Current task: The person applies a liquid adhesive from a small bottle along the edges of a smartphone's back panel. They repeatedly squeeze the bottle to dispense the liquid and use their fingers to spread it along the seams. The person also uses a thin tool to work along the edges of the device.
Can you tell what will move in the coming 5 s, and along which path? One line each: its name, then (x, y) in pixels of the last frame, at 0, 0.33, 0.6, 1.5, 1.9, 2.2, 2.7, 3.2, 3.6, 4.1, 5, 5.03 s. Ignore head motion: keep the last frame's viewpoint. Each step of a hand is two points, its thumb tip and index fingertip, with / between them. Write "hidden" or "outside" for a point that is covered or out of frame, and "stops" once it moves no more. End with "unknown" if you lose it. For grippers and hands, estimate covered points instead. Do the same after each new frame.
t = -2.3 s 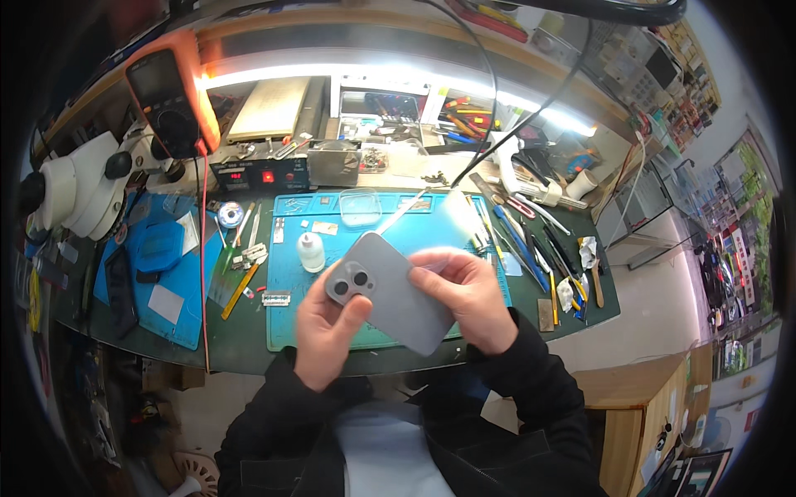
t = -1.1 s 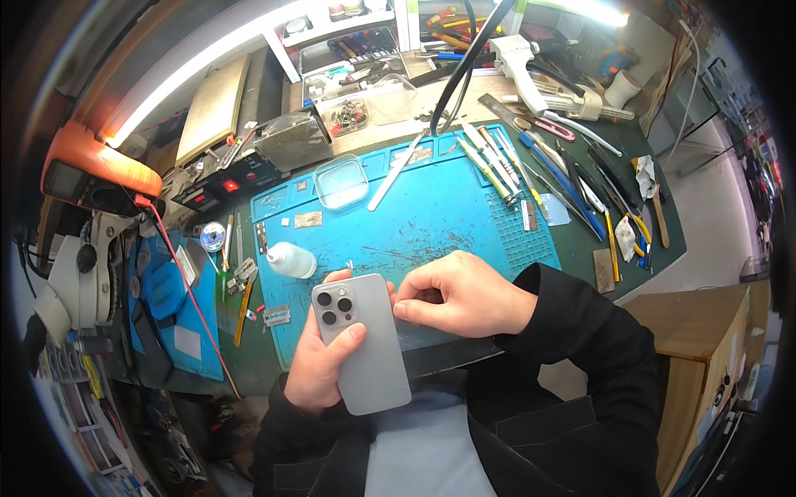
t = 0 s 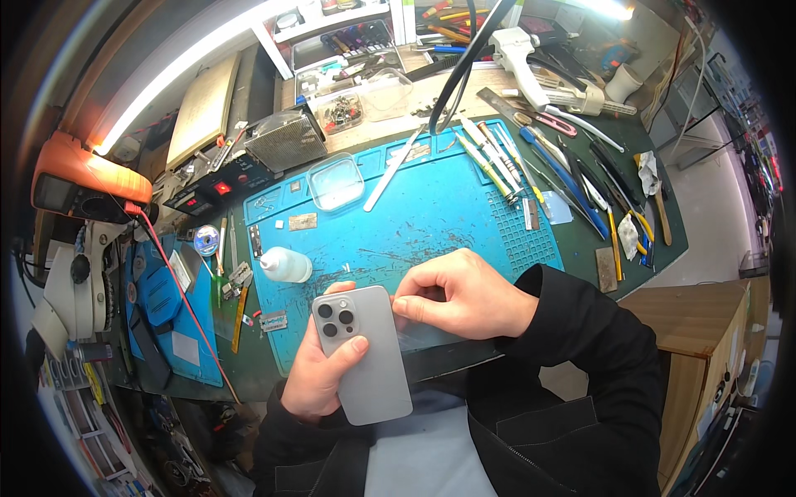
gray smartphone: (363, 354) (364, 356) (364, 357) (313, 393) (337, 394) (341, 393) (340, 392) (340, 393) (354, 393) (367, 377) stops
small white squeeze bottle: (286, 266) (286, 266) (286, 266) (286, 263) (364, 306) (367, 312) (366, 309) (380, 226) (376, 234) stops
thin translucent plastic sheet: (433, 326) (433, 325) (432, 324) (353, 320) (387, 332) (393, 334) (394, 334) (401, 336) (429, 350) (440, 347) stops
left hand: (364, 339)/(350, 283) (368, 343)/(350, 283) (368, 343)/(353, 284) (291, 372)/(287, 324) (301, 361)/(315, 320) (298, 353)/(318, 317) (297, 351)/(320, 316) (296, 352)/(321, 316) (341, 363)/(353, 313) (368, 354)/(359, 305) (372, 362)/(366, 314) (372, 362)/(366, 315)
right hand: (400, 308)/(399, 311) (400, 306)/(398, 311) (402, 305)/(399, 309) (308, 269)/(274, 232) (395, 297)/(342, 284) (402, 304)/(352, 295) (397, 303)/(355, 300) (385, 248)/(383, 200) (428, 277)/(421, 259) (400, 328)/(402, 327) stops

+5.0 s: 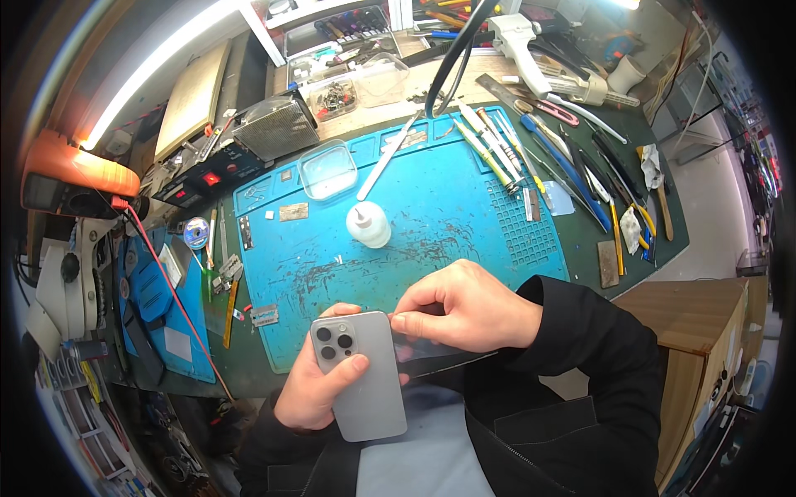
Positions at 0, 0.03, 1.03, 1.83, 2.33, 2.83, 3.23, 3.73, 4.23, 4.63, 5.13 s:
gray smartphone: (361, 375) (361, 375) (360, 380) (362, 385) (361, 387) (359, 387) (358, 387) (342, 391) (346, 380) stops
small white squeeze bottle: (369, 225) (369, 225) (369, 225) (369, 225) (369, 225) (369, 225) (369, 225) (369, 225) (416, 275) (402, 289) (404, 288)
thin translucent plastic sheet: (435, 347) (435, 347) (438, 350) (447, 346) (451, 345) (453, 345) (454, 345) (424, 304) (393, 267) stops
left hand: (366, 358)/(360, 308) (366, 358)/(360, 308) (368, 366)/(363, 314) (379, 375)/(387, 332) (385, 380)/(397, 343) (391, 382)/(403, 346) (391, 383)/(406, 347) (354, 375)/(379, 330) (348, 363)/(370, 305) stops
right hand: (397, 325)/(397, 323) (396, 325)/(397, 324) (404, 330)/(405, 327) (416, 343)/(420, 340) (423, 349)/(424, 348) (423, 350)/(429, 348) (425, 349)/(430, 343) (402, 224)/(396, 174) (441, 277)/(404, 249) (430, 287)/(395, 276) (436, 286)/(399, 277)

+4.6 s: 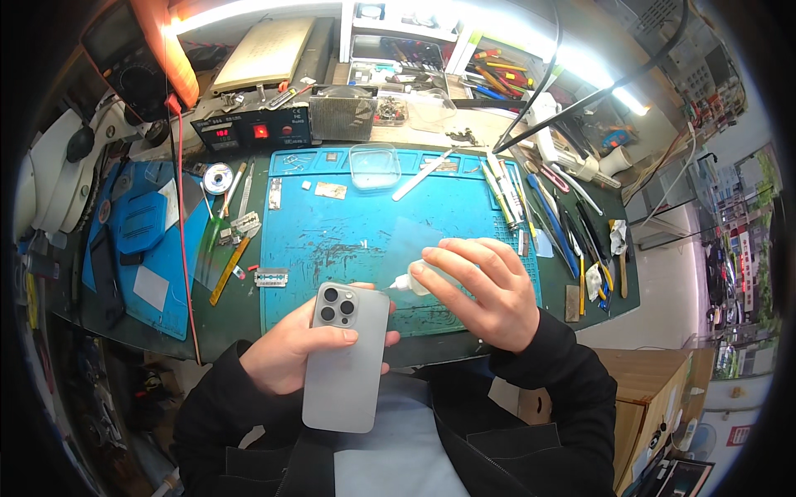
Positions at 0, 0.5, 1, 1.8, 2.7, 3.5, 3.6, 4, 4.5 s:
gray smartphone: (347, 358) (347, 358) (347, 330) (338, 284) (335, 292) stops
small white squeeze bottle: (425, 278) (430, 277) (459, 199) stops
thin translucent plastic sheet: (415, 257) (416, 257) (399, 197) (453, 312) (438, 324) stops
left hand: (363, 334)/(377, 293) (363, 335)/(377, 292) (330, 272)/(357, 263) (375, 321)/(381, 230) (371, 324)/(379, 245) (373, 322)/(379, 239) (371, 321)/(381, 238) (371, 319)/(381, 242) (373, 322)/(378, 245)
right hand: (441, 285)/(421, 267) (447, 286)/(427, 267) (451, 212)/(470, 172) (456, 277)/(434, 254) (416, 308)/(417, 312) stops

